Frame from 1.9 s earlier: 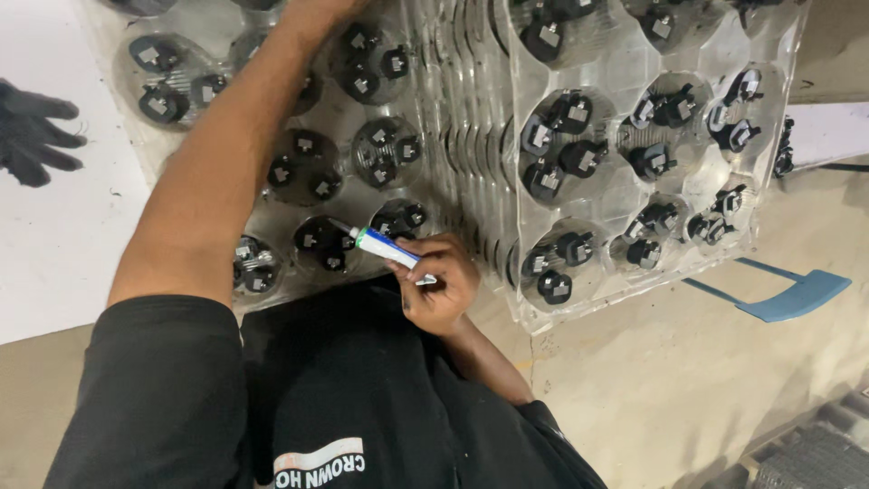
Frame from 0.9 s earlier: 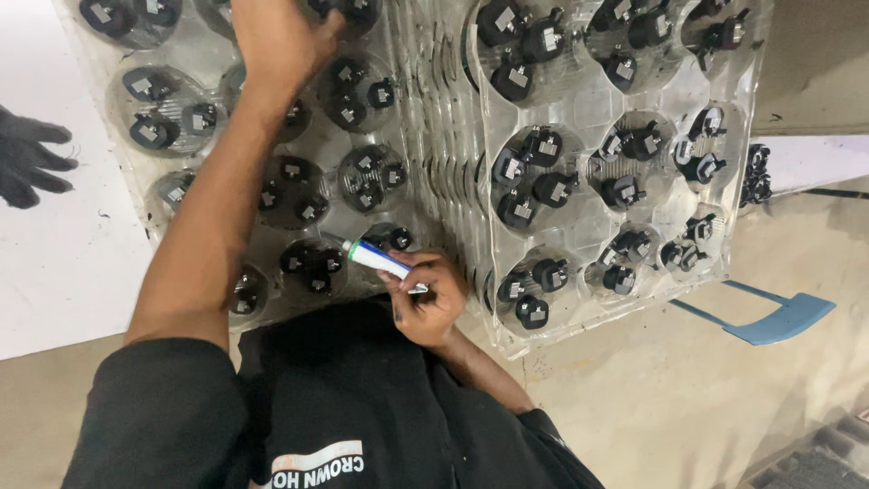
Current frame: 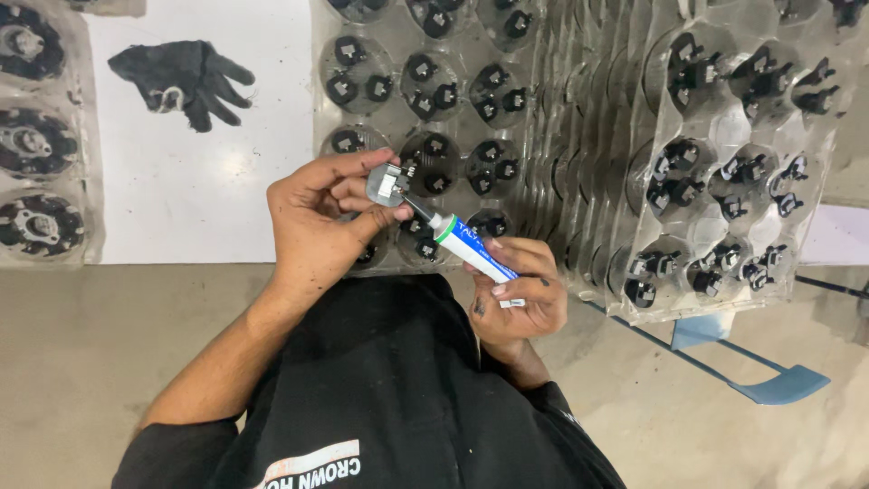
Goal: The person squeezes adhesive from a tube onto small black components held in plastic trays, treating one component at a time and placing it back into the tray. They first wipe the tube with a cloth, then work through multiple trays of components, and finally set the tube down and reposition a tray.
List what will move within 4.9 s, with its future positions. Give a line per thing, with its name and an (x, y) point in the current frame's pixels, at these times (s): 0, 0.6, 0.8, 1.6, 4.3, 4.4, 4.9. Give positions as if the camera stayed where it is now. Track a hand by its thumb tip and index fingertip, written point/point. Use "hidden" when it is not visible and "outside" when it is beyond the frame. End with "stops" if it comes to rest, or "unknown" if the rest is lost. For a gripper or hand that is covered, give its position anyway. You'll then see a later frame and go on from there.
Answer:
blue and white adhesive tube: (471, 249) (457, 251) (460, 251) (468, 254) (477, 220) (475, 210) (463, 249)
small black round component: (388, 185) (382, 190) (383, 187) (403, 213) hidden hidden hidden
small black round component: hidden hidden hidden hidden outside (340, 51) (390, 197)
left hand: (397, 202)/(383, 153) (384, 212)/(383, 153) (388, 211)/(385, 153) (399, 227)/(410, 187) outside (351, 74)/(313, 47) (395, 214)/(386, 169)
right hand: (476, 256)/(506, 282) (470, 250)/(488, 290) (477, 253)/(489, 291) (475, 259)/(498, 298) (486, 231)/(503, 234) (481, 223)/(503, 225) (468, 254)/(495, 285)

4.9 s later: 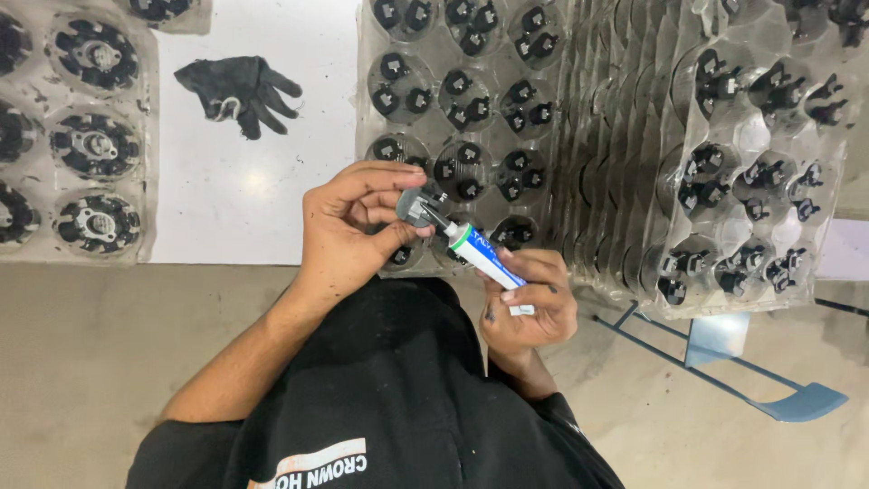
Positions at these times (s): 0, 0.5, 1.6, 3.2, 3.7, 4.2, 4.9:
blue and white adhesive tube: (485, 258) (482, 272) (502, 271) (489, 268) (481, 266) (488, 265) (506, 256)
small black round component: hidden hidden hidden hidden hidden outside (430, 176)
left hand: (421, 224)/(415, 181) (412, 226)/(416, 179) (434, 237)/(434, 188) unknown
right hand: (489, 263)/(516, 292) (492, 272)/(508, 307) (502, 275)/(529, 310) (489, 274)/(513, 296) (481, 273)/(502, 295) (488, 271)/(511, 292) (503, 257)/(533, 290)

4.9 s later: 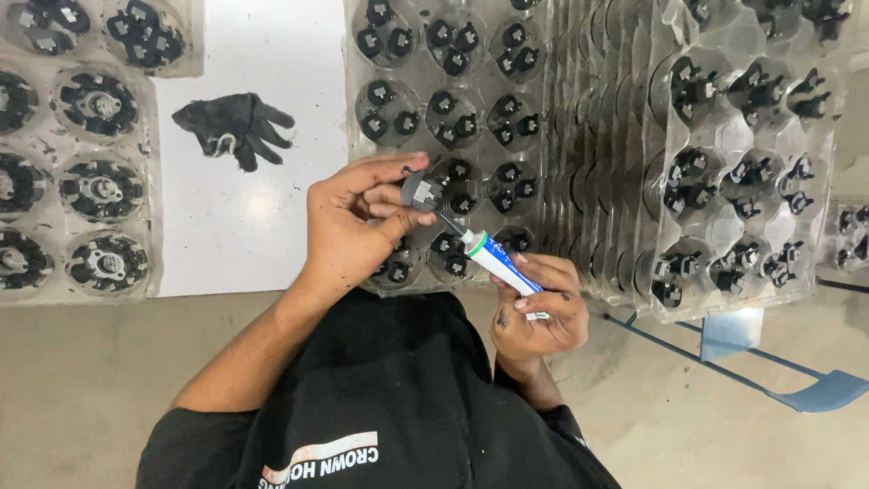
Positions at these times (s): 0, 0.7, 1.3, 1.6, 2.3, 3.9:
blue and white adhesive tube: (501, 265) (486, 277) (484, 275) (477, 271) (483, 267) (492, 274)
small black round component: (421, 192) (421, 219) (412, 216) (416, 221) (422, 231) hidden
left hand: (422, 208)/(419, 162) (412, 237)/(418, 194) (412, 236)/(413, 192) (420, 239)/(422, 198) (414, 244)/(427, 212) unknown
right hand: (499, 265)/(529, 297) (494, 275)/(514, 313) (493, 273)/(511, 313) (480, 270)/(507, 309) (487, 266)/(511, 306) (490, 280)/(516, 302)

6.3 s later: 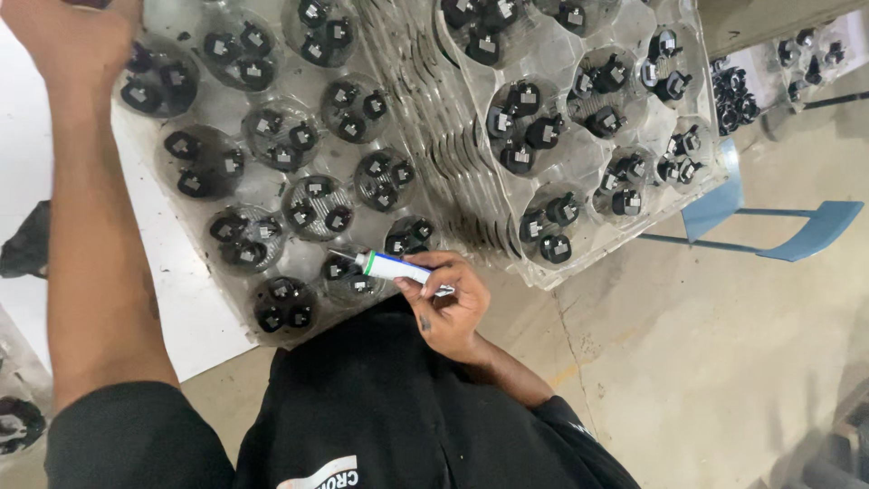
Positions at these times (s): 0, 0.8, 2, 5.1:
blue and white adhesive tube: (396, 269) (374, 274) (381, 285) (387, 278)
small black round component: hidden (270, 254) (292, 257) hidden
left hand: (131, 23)/(126, 5) (284, 264)/(255, 227) (312, 274)/(283, 231) unknown
right hand: (402, 279)/(427, 287) (393, 278)/(414, 296) (386, 279)/(422, 312) (388, 284)/(415, 296)

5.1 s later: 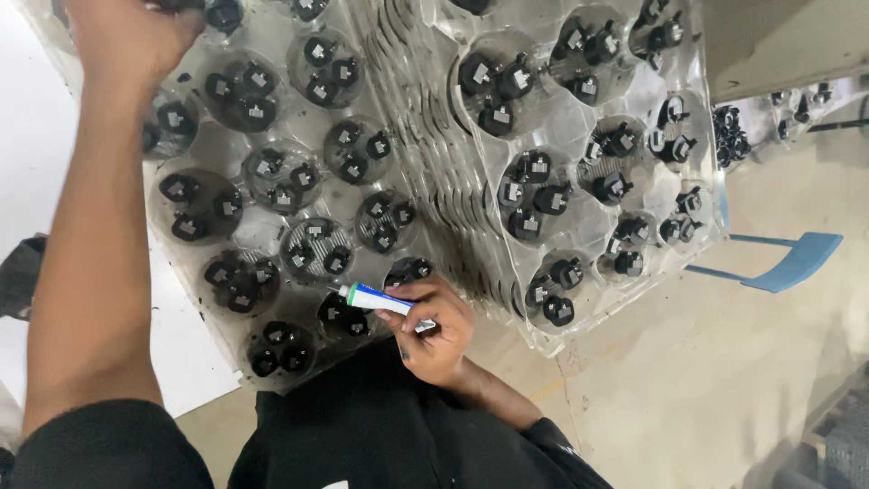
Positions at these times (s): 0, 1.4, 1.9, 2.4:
right hand: (381, 307)/(408, 321) (397, 305)/(432, 337) stops

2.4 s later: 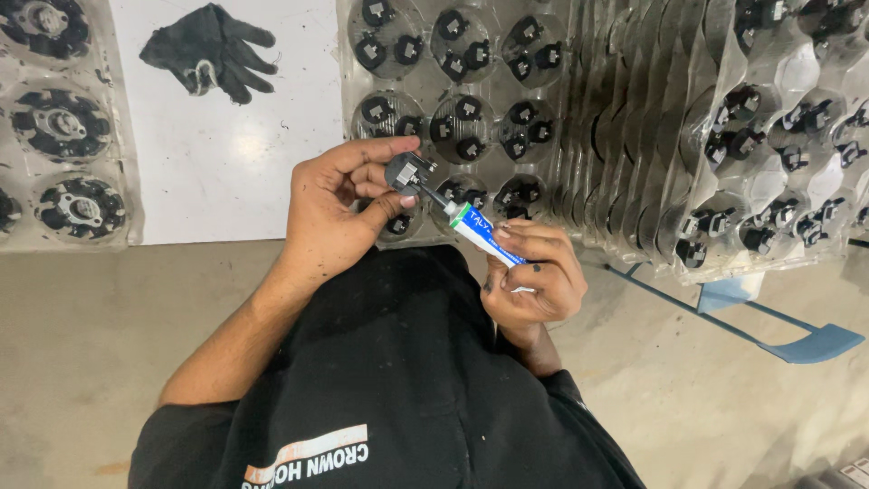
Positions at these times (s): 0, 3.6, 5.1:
blue and white adhesive tube: (486, 235) (467, 216) (478, 207)
right hand: (492, 232)/(513, 274) (468, 221)/(490, 242) (481, 206)/(507, 248)

